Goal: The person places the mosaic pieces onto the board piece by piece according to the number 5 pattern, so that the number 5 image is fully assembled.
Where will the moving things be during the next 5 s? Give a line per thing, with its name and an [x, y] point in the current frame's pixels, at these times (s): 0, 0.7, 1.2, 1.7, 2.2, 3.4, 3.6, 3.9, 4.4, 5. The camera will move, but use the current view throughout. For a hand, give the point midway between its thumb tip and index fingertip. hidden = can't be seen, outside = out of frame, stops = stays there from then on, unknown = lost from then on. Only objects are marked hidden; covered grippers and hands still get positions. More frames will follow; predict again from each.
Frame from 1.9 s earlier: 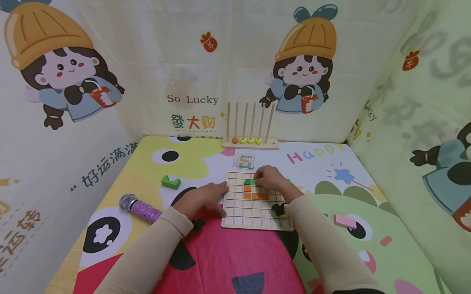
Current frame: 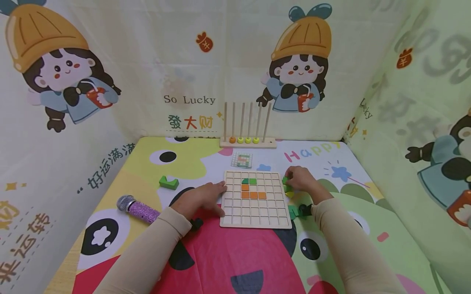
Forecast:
light green square tile: [285, 180] [279, 178] [263, 180] stops
right hand: [287, 181] [281, 179] [265, 180] [262, 180] [261, 180] [287, 188] [288, 189] [289, 190] [290, 189] [284, 181]

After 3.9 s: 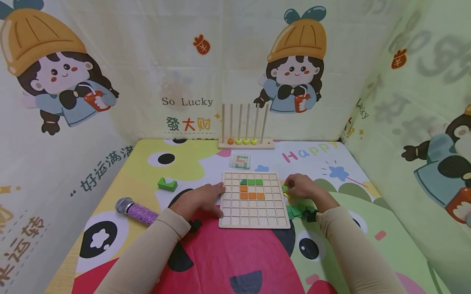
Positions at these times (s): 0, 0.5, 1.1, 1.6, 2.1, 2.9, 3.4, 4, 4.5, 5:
light green square tile: [285, 189] [285, 188] [280, 181] [268, 180] stops
right hand: [287, 191] [288, 189] [281, 181] [269, 179] [267, 180] [267, 181] [279, 184] [289, 197] stops

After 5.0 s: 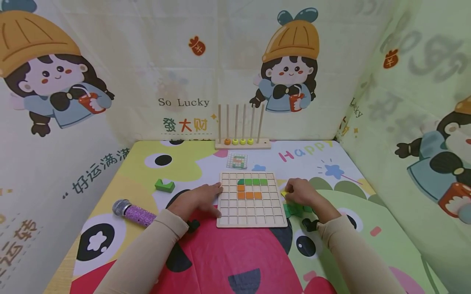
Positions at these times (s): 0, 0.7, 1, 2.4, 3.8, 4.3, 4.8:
yellow rounded tile: [284, 194] [276, 191] [266, 194] stops
dark green square tile: hidden hidden hidden hidden [292, 208] [287, 204] [271, 202]
right hand: [287, 196] [277, 193] [267, 195] [278, 197] [294, 210] [289, 205] [272, 203]

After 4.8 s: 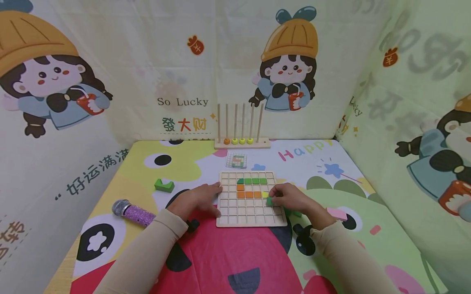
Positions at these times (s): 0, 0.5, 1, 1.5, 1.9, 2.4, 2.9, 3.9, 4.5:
dark green square tile: hidden hidden hidden hidden hidden [287, 207] [287, 206] [276, 203] [268, 209]
right hand: [272, 202] [268, 201] [267, 202] [273, 198] [281, 201] [287, 210] [288, 208] [279, 205] [271, 209]

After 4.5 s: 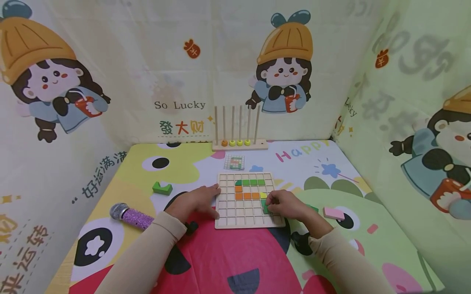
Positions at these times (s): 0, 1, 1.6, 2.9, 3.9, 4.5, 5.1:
dark green rounded tile: hidden hidden hidden [286, 213] [267, 217] stops
right hand: [269, 210] [267, 212] [277, 204] [288, 216] [269, 220] stops

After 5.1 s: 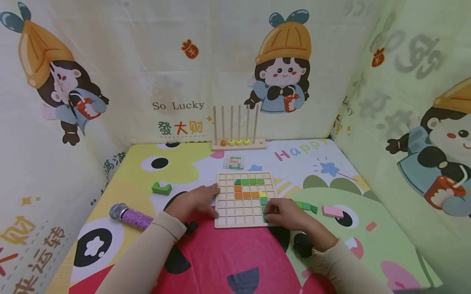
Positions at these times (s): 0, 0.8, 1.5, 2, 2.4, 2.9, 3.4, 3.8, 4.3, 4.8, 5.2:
dark green square tile: hidden [295, 211] [293, 211] [275, 213] [261, 216] stops
right hand: [268, 218] [298, 214] [295, 214] [278, 214] [263, 218] [260, 219] [259, 220] [260, 220] [283, 212] [305, 208] [308, 210]

